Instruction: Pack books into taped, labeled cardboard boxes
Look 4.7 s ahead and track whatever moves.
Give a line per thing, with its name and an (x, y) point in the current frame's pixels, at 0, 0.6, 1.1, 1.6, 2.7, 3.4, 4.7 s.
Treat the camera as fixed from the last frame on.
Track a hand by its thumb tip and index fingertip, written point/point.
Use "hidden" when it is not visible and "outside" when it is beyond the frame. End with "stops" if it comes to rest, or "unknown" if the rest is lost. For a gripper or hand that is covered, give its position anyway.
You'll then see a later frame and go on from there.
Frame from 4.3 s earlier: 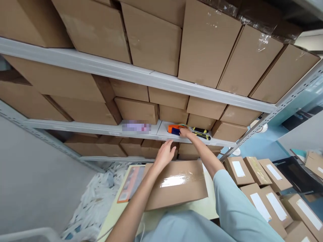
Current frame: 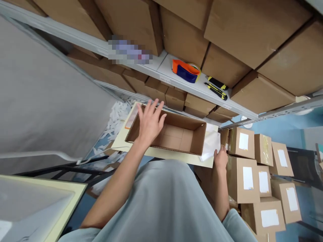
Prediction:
brown cardboard box with white label: (169, 133) (164, 131) (169, 129) (171, 132) (166, 142) (168, 124) (163, 117)
foam-wrapped orange book: (133, 116) (133, 116) (137, 116) (135, 116) (176, 111) (165, 134) (161, 123)
left hand: (164, 114)/(164, 103) (127, 127)/(129, 125) (120, 115)/(118, 114) (129, 115)/(124, 113) (168, 123)/(166, 111) (157, 145)/(163, 147) (139, 134)/(139, 125)
right hand: (217, 149)/(219, 145) (202, 138)/(205, 143) (197, 136)/(201, 144) (199, 142)/(204, 150) (193, 114)/(188, 110) (175, 134)/(173, 135) (195, 129)/(198, 125)

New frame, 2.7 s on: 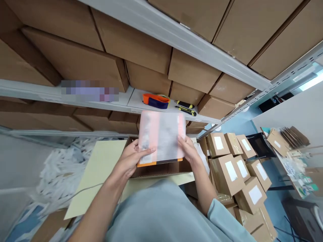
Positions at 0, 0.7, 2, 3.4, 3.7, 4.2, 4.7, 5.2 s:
brown cardboard box with white label: (159, 168) (153, 152) (148, 147) (150, 154) (152, 155) (151, 154) (148, 154) (146, 156)
foam-wrapped orange book: (161, 138) (152, 163) (149, 153) (149, 153) (149, 153) hidden hidden hidden
left hand: (158, 149)/(151, 141) (146, 177)/(152, 177) (126, 173)/(123, 164) (124, 171)/(132, 167) (132, 155)/(128, 157) (138, 153)/(133, 144) (136, 153)/(131, 146) (131, 154)/(130, 146)
right hand: (178, 136)/(170, 134) (161, 160)/(159, 161) (179, 147)/(180, 143) (173, 156)/(170, 159) (173, 148)/(173, 150) (172, 147)/(181, 136) (170, 147)/(171, 138) (169, 149)/(169, 140)

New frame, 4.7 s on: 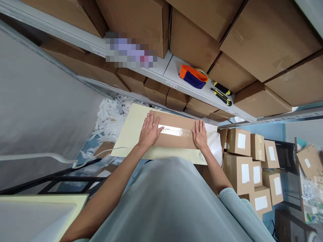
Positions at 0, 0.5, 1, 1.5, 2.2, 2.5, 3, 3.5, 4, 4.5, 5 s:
orange and blue tape dispenser: (194, 76) (194, 76) (188, 73) (188, 75) (173, 125) (154, 142) (149, 144) (165, 154) (185, 125) (181, 129) (177, 129)
left hand: (163, 126)/(160, 118) (159, 125)/(158, 116) (185, 99)/(189, 102) (170, 110)/(174, 109) (152, 144)/(156, 139) (119, 135)/(132, 127) (118, 137)/(130, 136) (121, 134)/(127, 136) (137, 125)/(136, 129) unknown
right hand: (193, 129)/(196, 121) (192, 131)/(194, 122) (192, 82)/(194, 73) (188, 86)/(190, 76) (159, 142)/(164, 129) (147, 158)/(156, 144) (147, 158)/(154, 147) (162, 165)/(168, 158) (185, 133)/(190, 132) (181, 137)/(186, 135) (174, 136)/(183, 135)

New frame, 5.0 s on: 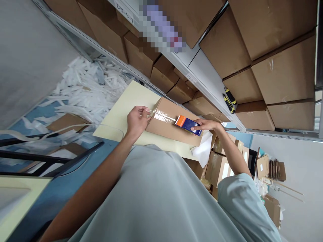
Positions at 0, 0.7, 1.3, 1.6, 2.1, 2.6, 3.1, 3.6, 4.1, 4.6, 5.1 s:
brown cardboard box with white label: (174, 122) (174, 122) (174, 122) (184, 129) (175, 127) (174, 124) (173, 124) (171, 124) (170, 123) (180, 128) (184, 133)
orange and blue tape dispenser: (188, 125) (186, 126) (194, 131) (200, 135) (192, 131) (183, 129) (214, 141) (217, 148) (209, 146) (207, 134) (214, 83)
left hand: (147, 108)/(147, 109) (152, 112)/(149, 108) (161, 117)/(159, 115) (170, 120)/(168, 119) (156, 118)/(154, 113) (155, 111)/(152, 112) (154, 111)/(151, 112) (151, 111)/(150, 111) (151, 110)/(151, 111) (165, 109)/(160, 104) (216, 107)/(224, 97)
right hand: (190, 132)/(193, 132) (187, 134)/(191, 134) (197, 139)/(197, 139) (203, 143)/(203, 143) (192, 136)/(196, 136) (181, 133)/(187, 134) (214, 142)/(224, 148) (222, 154)/(220, 156) (209, 150)/(211, 153) (208, 138)/(209, 136) (218, 94)/(218, 90)

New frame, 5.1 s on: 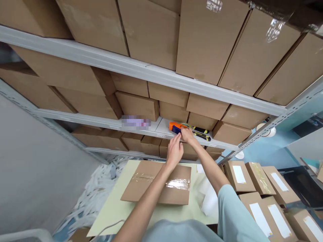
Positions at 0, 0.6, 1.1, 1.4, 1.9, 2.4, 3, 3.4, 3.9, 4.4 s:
brown cardboard box with white label: (159, 183) (162, 181) (163, 183) (163, 185) (160, 173) (156, 182) (152, 184) (152, 180) stops
orange and blue tape dispenser: (177, 128) (178, 128) (178, 128) (178, 128) (178, 128) (178, 128) (177, 128) (183, 156) outside outside
left hand: (180, 144)/(183, 134) (159, 174)/(152, 166) (151, 172)/(140, 165) (139, 172)/(137, 170) (130, 180)/(129, 173) (122, 194)/(118, 186) (157, 165)/(156, 157) (173, 180)/(172, 173) outside outside
right hand: (181, 134)/(181, 131) (164, 175)/(169, 164) (190, 175)/(199, 171) (195, 177)/(197, 178) (180, 185)/(186, 181) (185, 205)/(184, 192) (179, 133)/(179, 128) (181, 162)/(181, 157) outside outside

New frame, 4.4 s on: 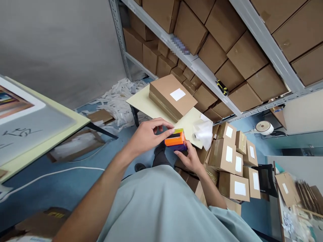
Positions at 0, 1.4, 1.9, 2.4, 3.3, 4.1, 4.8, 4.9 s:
brown cardboard box with white label: (173, 98) (173, 98) (173, 98) (171, 96) (169, 92) stops
orange and blue tape dispenser: (176, 141) (190, 132) (188, 133) (179, 130) (194, 120) (176, 115) (167, 117) (166, 117)
left hand: (173, 129)/(172, 129) (166, 111)/(166, 113) (165, 110)/(158, 109) unknown
right hand: (175, 151)/(177, 145) (189, 137)/(192, 135) (186, 137)/(189, 138) (178, 134)/(179, 135) (196, 124)/(193, 124) (177, 117)/(173, 116) (168, 120)/(162, 120) (167, 120)/(161, 121)

